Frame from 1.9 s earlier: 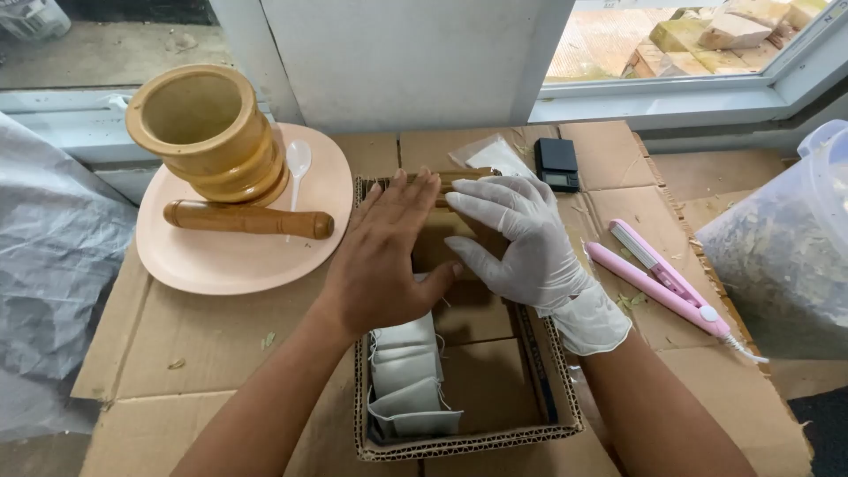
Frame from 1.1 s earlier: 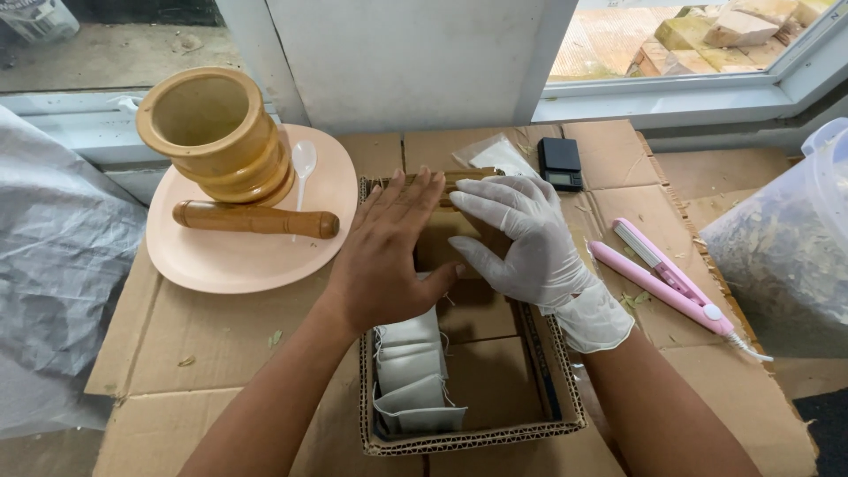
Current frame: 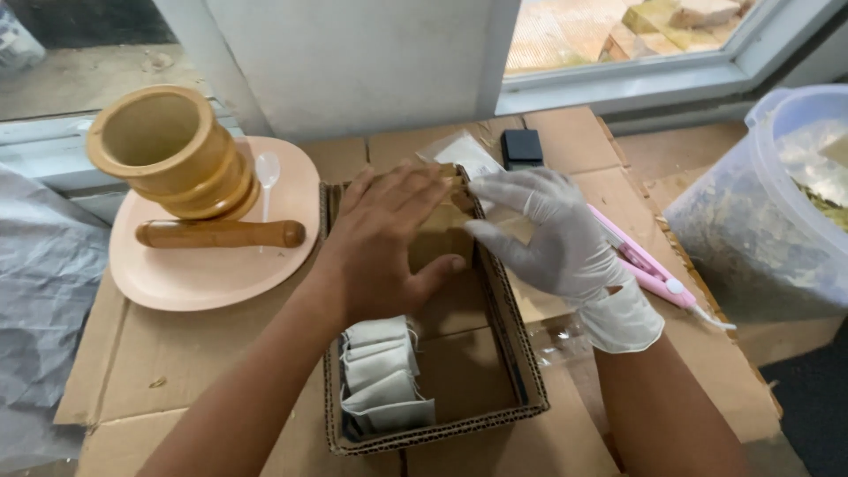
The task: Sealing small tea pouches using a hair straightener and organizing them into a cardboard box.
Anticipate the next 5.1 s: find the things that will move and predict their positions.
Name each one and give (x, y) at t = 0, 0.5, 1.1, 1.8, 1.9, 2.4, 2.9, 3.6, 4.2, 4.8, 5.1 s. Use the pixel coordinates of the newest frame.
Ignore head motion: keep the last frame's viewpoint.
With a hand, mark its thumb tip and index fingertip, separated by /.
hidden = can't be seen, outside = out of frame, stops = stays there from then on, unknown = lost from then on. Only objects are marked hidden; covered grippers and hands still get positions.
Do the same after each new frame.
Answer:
pink hair straightener: (636, 262) (636, 262) (637, 254) (542, 200) (517, 184) (422, 196) (429, 208) (441, 213) (444, 217) stops
brown paper pouch: (431, 238) (431, 238) (431, 238) (431, 238) (431, 238) (413, 241) stops
left hand: (462, 262)/(451, 180) (575, 237)/(555, 228) (590, 259)/(578, 245) (473, 222)/(471, 169) (439, 237)/(412, 150) (383, 237)/(373, 210) (374, 226)/(366, 226) (386, 230)/(371, 234) (389, 236)/(371, 247) (384, 238)/(369, 225) (402, 236)/(402, 210)
right hand: (468, 228)/(472, 187) (618, 223)/(632, 186) (622, 250)/(643, 212) (496, 235)/(522, 176) (471, 223)/(470, 151) (397, 218)/(402, 156) (401, 230)/(400, 182) (405, 230)/(412, 195) (410, 232)/(418, 204) (408, 232)/(412, 202) (404, 230)/(409, 204)

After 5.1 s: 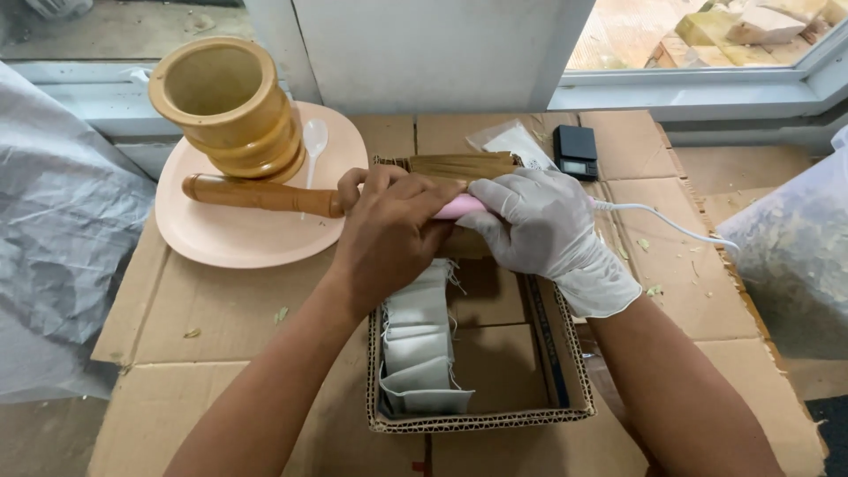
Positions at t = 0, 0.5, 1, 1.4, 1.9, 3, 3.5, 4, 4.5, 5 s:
left hand: (455, 220)/(460, 193) (451, 216)/(454, 189) (454, 211)/(455, 185) (452, 217)/(438, 166) (442, 217)/(427, 153) (441, 221)/(445, 197) (461, 224)/(455, 189) (461, 220)/(441, 200) (468, 205)/(463, 192) (455, 221)/(452, 199)
right hand: (463, 213)/(469, 187) (462, 211)/(468, 187) (465, 211)/(475, 186) (459, 214)/(478, 188) (463, 217)/(482, 187) (463, 213)/(490, 208) stops

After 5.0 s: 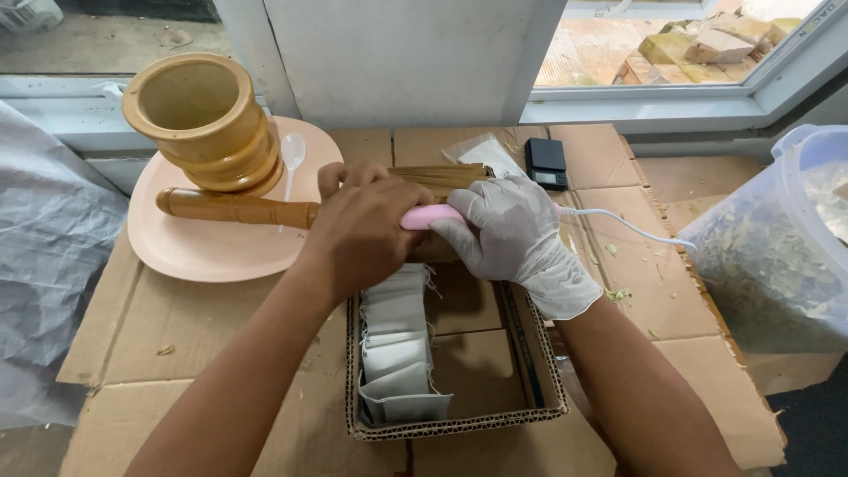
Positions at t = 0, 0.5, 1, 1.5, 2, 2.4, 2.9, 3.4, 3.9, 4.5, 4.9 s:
left hand: (429, 229)/(426, 209) (433, 242)/(410, 192) (427, 240)/(398, 216) (431, 241)/(396, 215) (428, 240)/(395, 218) (429, 243)/(399, 222) (428, 237)/(399, 228) stops

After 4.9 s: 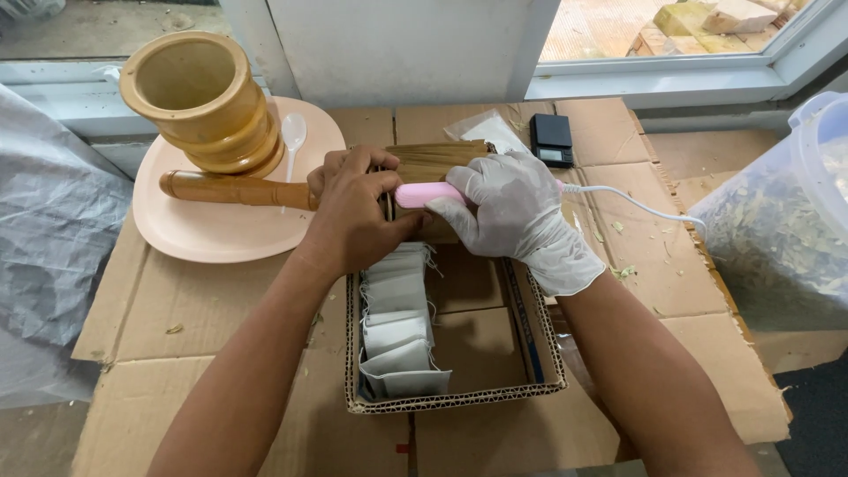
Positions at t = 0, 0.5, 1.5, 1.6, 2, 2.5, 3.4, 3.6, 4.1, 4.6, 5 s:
pink hair straightener: (476, 193) (476, 193) (477, 193) (477, 194) (477, 193) (478, 194) (476, 194) (476, 193) (477, 192) (476, 188) (485, 172)
right hand: (437, 199)/(464, 200) (435, 200)/(463, 200) (435, 201)/(463, 200) (436, 199)/(461, 200) (436, 200)/(461, 199) (437, 203)/(461, 198) (437, 202)/(461, 197) (438, 203)/(462, 197) (437, 202)/(461, 196) (435, 201)/(454, 181) (445, 176)/(464, 147)

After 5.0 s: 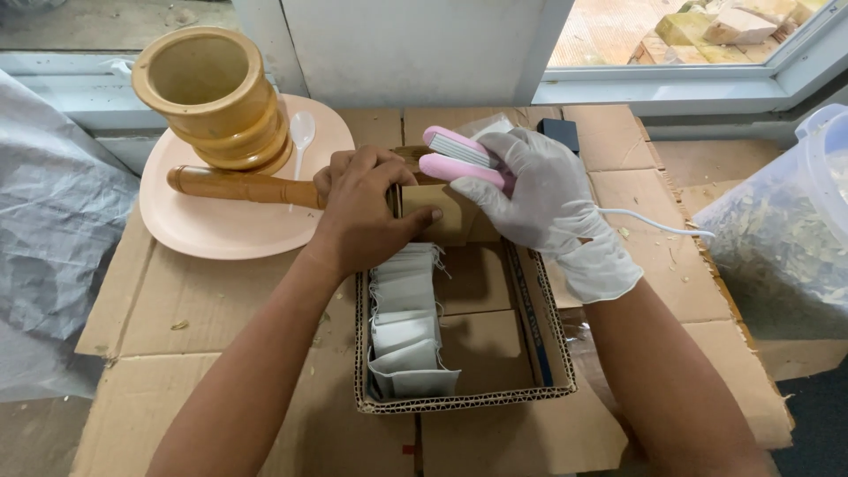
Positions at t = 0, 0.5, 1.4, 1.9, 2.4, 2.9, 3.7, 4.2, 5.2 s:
pink hair straightener: (501, 174) (523, 174) (668, 203) (697, 243) (698, 247) (694, 249) (659, 257) stops
brown paper pouch: (444, 213) (451, 209) (451, 209) (451, 209) (451, 209) (451, 209) (447, 207) (445, 206) (464, 200)
left hand: (437, 213)/(415, 193) (448, 201)/(424, 138) (618, 277)/(608, 182) (645, 291)/(649, 222) (628, 282)/(624, 231) (643, 284)/(604, 239) (560, 244)/(550, 199) (443, 217)/(443, 149) (417, 201)/(433, 170)
right hand: (458, 177)/(477, 148) (472, 188)/(500, 164) (611, 225)/(624, 186) (633, 245)/(662, 225) (633, 239)/(662, 226) (635, 239)/(662, 224) (600, 188)/(610, 172) (456, 202)/(453, 157) (497, 180)/(516, 136)

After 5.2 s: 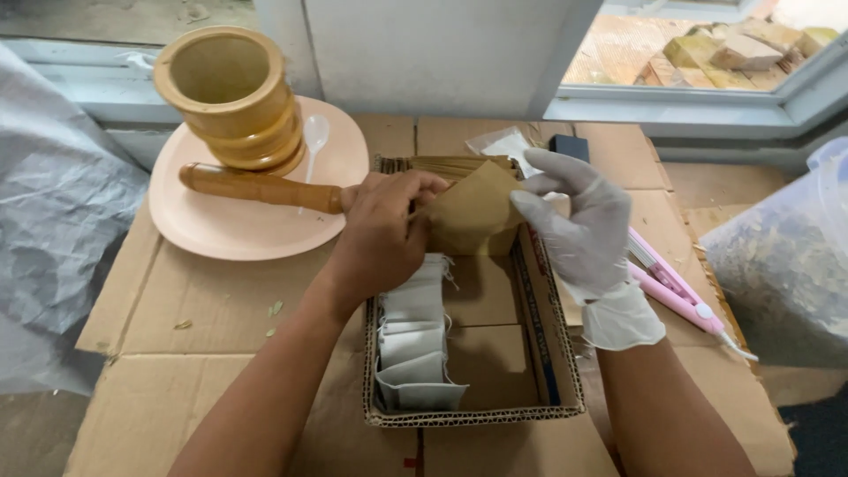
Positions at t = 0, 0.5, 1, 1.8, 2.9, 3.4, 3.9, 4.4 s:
brown paper pouch: (472, 212) (473, 218) (469, 235) stops
left hand: (425, 211)/(444, 182) (441, 194)/(455, 186) (448, 227)/(445, 212) (423, 227)/(416, 221) (446, 222)/(438, 201) (417, 249)/(411, 260) (414, 249)/(407, 267) (425, 257)/(401, 274)
right hand: (507, 195)/(528, 152) (492, 215)/(497, 168) (501, 223)/(503, 201) (502, 259)/(489, 253) (487, 246)/(481, 237) (467, 266)/(458, 247) (465, 265)/(460, 244) (464, 273)/(454, 253)

